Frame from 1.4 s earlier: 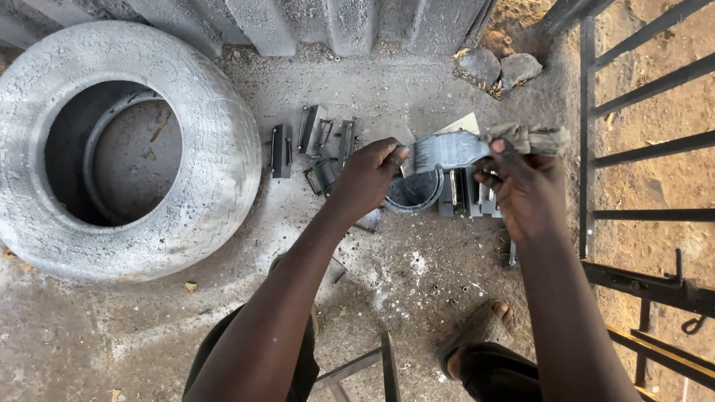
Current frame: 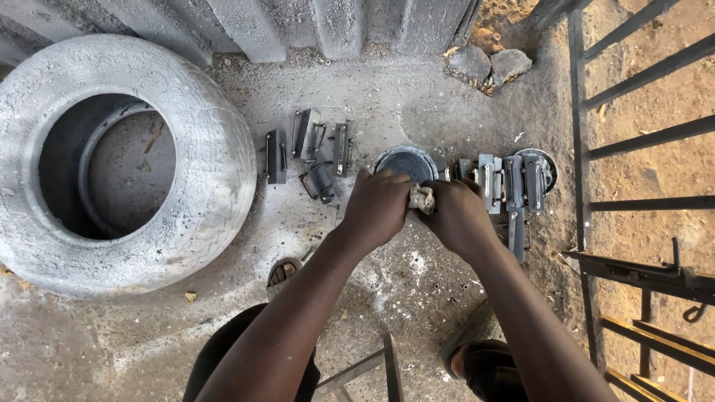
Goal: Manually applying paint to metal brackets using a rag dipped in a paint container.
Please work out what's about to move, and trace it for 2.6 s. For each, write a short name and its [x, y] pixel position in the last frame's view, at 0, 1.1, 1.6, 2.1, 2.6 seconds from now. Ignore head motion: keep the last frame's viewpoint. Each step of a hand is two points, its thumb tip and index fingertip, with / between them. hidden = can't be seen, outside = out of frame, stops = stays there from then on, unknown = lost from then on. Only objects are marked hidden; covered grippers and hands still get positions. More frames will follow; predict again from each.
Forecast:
metal angle bracket with holes: [412, 197] [412, 171] [420, 152] [421, 154] [426, 147]
grey paint-covered brush: hidden hidden [456, 168] [496, 150] [513, 147]
crumpled grey-brown rag: [422, 199] [445, 179] [522, 150] [554, 146] [588, 149]
left hand: [408, 200]/[411, 198] [394, 167]/[390, 181] [377, 154]/[383, 167] [373, 154]/[381, 168] [380, 147]/[374, 169]
right hand: [419, 214]/[420, 200] [425, 183]/[441, 176] [476, 149]/[485, 156] [514, 135]/[520, 145] [542, 133]/[553, 142]

